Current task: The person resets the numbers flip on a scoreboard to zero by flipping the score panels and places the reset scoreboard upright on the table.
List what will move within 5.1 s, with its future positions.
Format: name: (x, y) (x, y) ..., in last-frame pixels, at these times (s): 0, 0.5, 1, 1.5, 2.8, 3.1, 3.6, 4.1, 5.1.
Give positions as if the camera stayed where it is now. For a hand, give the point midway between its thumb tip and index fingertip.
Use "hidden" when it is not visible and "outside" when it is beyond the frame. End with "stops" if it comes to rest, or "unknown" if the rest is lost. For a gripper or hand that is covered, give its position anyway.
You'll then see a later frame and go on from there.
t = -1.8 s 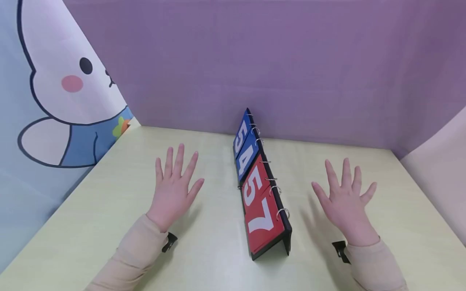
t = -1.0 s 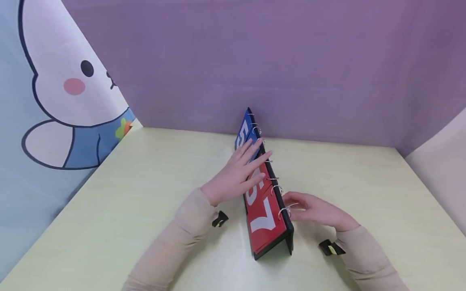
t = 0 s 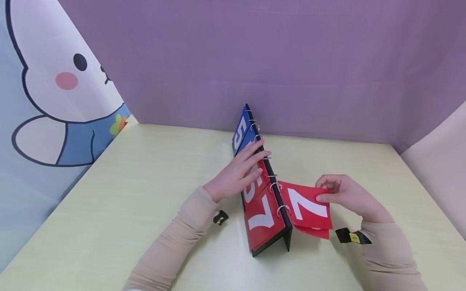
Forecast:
red number card (7/8): (306, 205) (307, 203) (324, 194) (330, 179) (258, 186) (240, 210) (244, 220) (262, 219) (263, 218)
right hand: (313, 195) (318, 190) (342, 165) (358, 163) (283, 211) (270, 220) (263, 231) (271, 239) (281, 197)

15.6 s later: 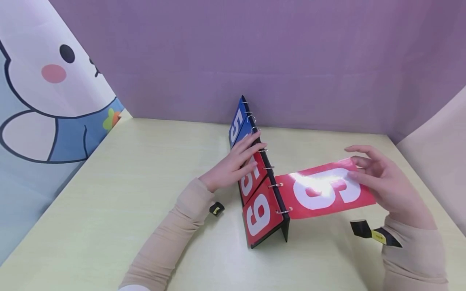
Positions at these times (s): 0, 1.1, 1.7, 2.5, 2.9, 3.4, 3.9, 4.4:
red number card (9/0): (325, 188) (326, 172) (311, 170) (240, 205) (240, 217) (257, 213) stops
right hand: (346, 162) (337, 174) (302, 194) (272, 218) (268, 225) (269, 228) (283, 202) (281, 163)

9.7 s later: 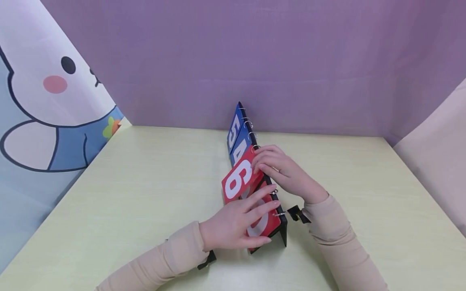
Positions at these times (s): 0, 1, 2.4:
right hand: (256, 172) (272, 172) (283, 168)

